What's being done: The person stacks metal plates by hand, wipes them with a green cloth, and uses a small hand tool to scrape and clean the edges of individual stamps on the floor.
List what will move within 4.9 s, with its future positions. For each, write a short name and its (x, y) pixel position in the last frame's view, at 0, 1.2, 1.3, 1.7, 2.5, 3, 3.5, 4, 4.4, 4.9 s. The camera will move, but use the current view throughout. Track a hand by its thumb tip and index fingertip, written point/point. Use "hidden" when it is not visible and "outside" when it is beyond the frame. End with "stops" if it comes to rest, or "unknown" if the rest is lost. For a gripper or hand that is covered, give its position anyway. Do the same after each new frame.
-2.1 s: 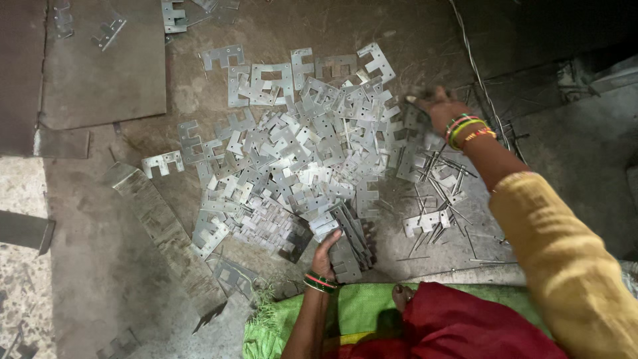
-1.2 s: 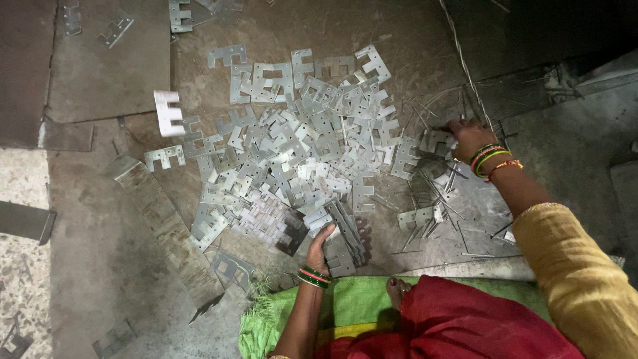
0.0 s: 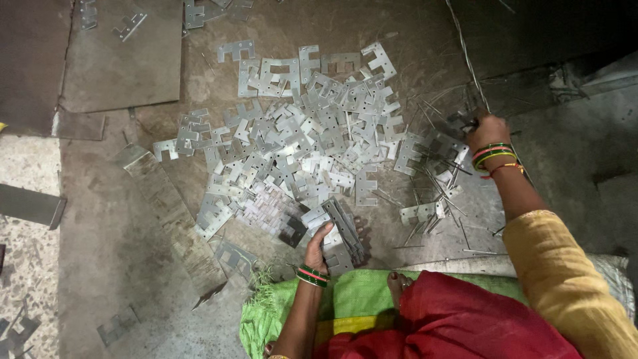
thick stack of E-shaped metal plates: (334, 229) (333, 234) (333, 236) (284, 254) (171, 256) (184, 246) (178, 256) (180, 258) (177, 265) (174, 267)
left hand: (328, 226)/(333, 220) (329, 227)/(339, 221) (317, 230)/(332, 223) (267, 258)/(272, 247) (169, 269)/(159, 264) (171, 270)/(155, 239) (175, 272)/(159, 252) (123, 280)/(147, 259) (114, 282)/(135, 254) (107, 284)/(126, 259)
right hand: (466, 134)/(470, 124) (421, 194)/(421, 179) (379, 227)/(366, 222) (300, 238)/(269, 234) (219, 272)/(202, 270) (184, 284)/(168, 290) (174, 267)/(137, 247) (176, 272)/(133, 242) (184, 280)/(143, 243) (187, 277)/(142, 247)

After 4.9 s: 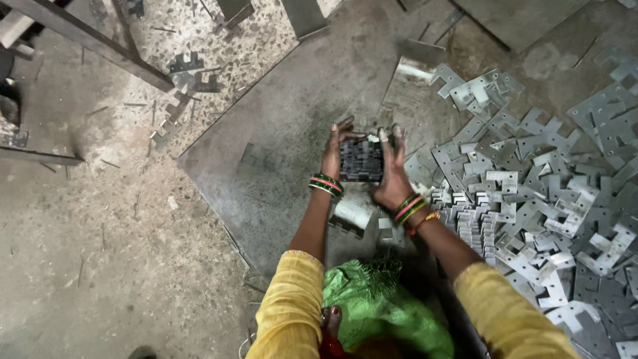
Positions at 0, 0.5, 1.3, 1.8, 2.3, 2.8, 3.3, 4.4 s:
thick stack of E-shaped metal plates: (361, 160) (367, 160) (370, 164) (367, 166) (379, 135) (424, 67) stops
leaning stack of E-shaped metal plates: (469, 222) (469, 222) (469, 222) (469, 222) (469, 222) (469, 222) (448, 233) (408, 84)
left hand: (334, 125)/(353, 118) (335, 122)/(348, 121) (351, 131)/(360, 127) (360, 168)/(352, 148) (362, 232)/(357, 223) (365, 220)/(358, 209) (365, 225)/(353, 215) (369, 212)/(365, 191)
right hand: (372, 186)/(385, 131) (374, 187)/(395, 128) (373, 189)/(389, 129) (374, 188)/(376, 146) (376, 152)/(397, 113) (442, 121)/(455, 80) (463, 249)/(448, 200) (403, 108)/(431, 60)

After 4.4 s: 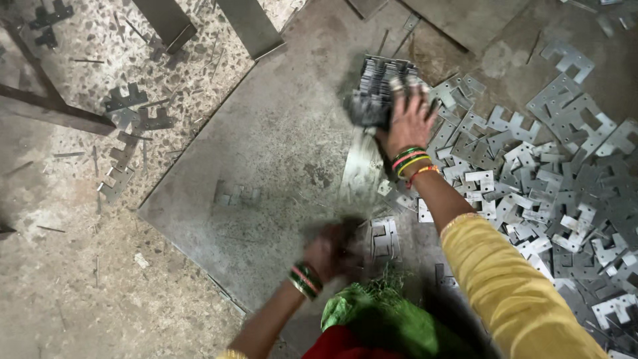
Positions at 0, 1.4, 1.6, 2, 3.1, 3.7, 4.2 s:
leaning stack of E-shaped metal plates: (373, 106) (383, 119) stops
loose bunch of E-shaped metal plates: hidden hidden (225, 223) (249, 219) (432, 274) (420, 270) (421, 267)
left hand: (359, 252)/(350, 228) (227, 210)/(219, 198) (228, 220)/(223, 207) (232, 221)/(244, 206) (424, 251)/(425, 237) (438, 261)/(432, 248) (434, 268)/(434, 249)
right hand: (374, 135)/(397, 85) (469, 156)/(468, 144) (482, 179)/(485, 165) (469, 187)/(467, 163) (455, 272)/(459, 258) (497, 275)/(497, 257) (524, 281)/(528, 272)

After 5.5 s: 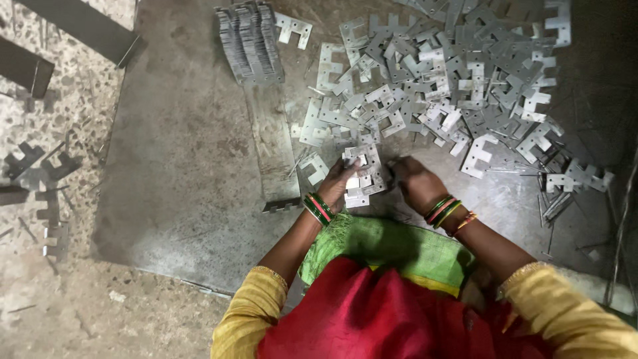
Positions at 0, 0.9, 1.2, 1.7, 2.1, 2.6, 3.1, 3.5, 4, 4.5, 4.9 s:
loose bunch of E-shaped metal plates: (361, 177) (336, 179) (337, 175) (346, 171) (354, 174) (350, 169) (359, 165) (358, 161) (358, 177) (355, 172) (361, 173)
left hand: (353, 162)/(349, 157) (320, 158)/(334, 157) (325, 157)/(332, 153) (338, 149)/(349, 147) (349, 150)/(353, 149) (329, 138)/(362, 150) (358, 156)/(363, 148) (355, 148)/(359, 142) (355, 153)/(353, 148) (356, 148)/(368, 154) (352, 147)/(367, 152)
right hand: (401, 182)/(393, 162) (395, 96)/(397, 71) (397, 140)/(397, 112) (432, 127)/(437, 111) (420, 95)/(439, 83) (392, 154)/(396, 131) (441, 110)/(443, 106) (418, 112)/(423, 107) (419, 151)/(401, 138) (422, 182)/(428, 157) (397, 155)/(390, 154)

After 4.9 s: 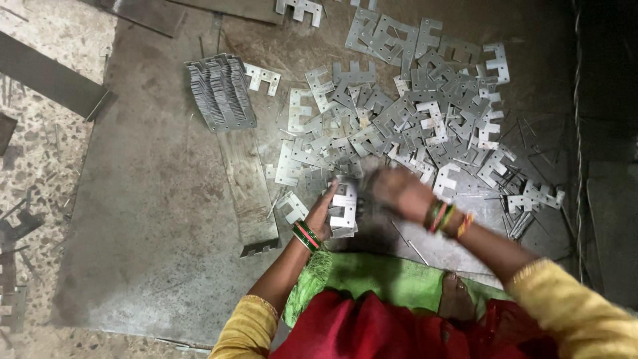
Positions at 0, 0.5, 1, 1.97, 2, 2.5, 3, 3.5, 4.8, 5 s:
loose bunch of E-shaped metal plates: (343, 207) (334, 204) (332, 197) (332, 204) (332, 204) (333, 205) (329, 212) (318, 210) stops
left hand: (331, 183)/(347, 186) (337, 190)/(342, 186) (332, 185)/(335, 177) (334, 194)/(314, 193) (334, 194)/(311, 194) (309, 182)/(319, 185) (315, 186)/(331, 186) (318, 200)/(325, 194) (324, 208)/(331, 203) (318, 204)/(327, 200)
right hand: (376, 188)/(369, 188) (412, 127)/(390, 108) (378, 152)/(369, 135) (392, 119)/(397, 99) (392, 120)/(396, 99) (378, 175)/(359, 159) (368, 185)/(351, 179) (358, 166)/(360, 149) (352, 164)/(350, 157) (368, 183)/(373, 164)

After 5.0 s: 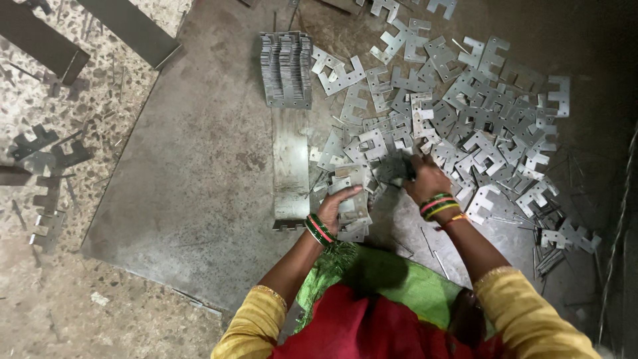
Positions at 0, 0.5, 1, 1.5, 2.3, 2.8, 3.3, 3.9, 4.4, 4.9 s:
loose bunch of E-shaped metal plates: (351, 199) (352, 201) (351, 196) (351, 197) (343, 198) (332, 189) (330, 187) (331, 189) (311, 190) (317, 190)
left hand: (357, 190)/(363, 189) (353, 185)/(364, 182) (355, 183)/(358, 176) (339, 177)/(351, 175) (333, 178)/(344, 175) (326, 178)/(332, 168) (322, 178)/(336, 173) (322, 178)/(329, 171) (297, 175)/(308, 169) (296, 179)/(307, 171)
right hand: (404, 182)/(414, 164) (433, 186)/(437, 179) (397, 196)/(410, 177) (394, 178)/(398, 168) (398, 153)/(391, 125) (394, 152)/(389, 133) (391, 146)/(378, 126) (384, 161)/(378, 160) (379, 182)/(385, 169) (376, 156)/(374, 135)

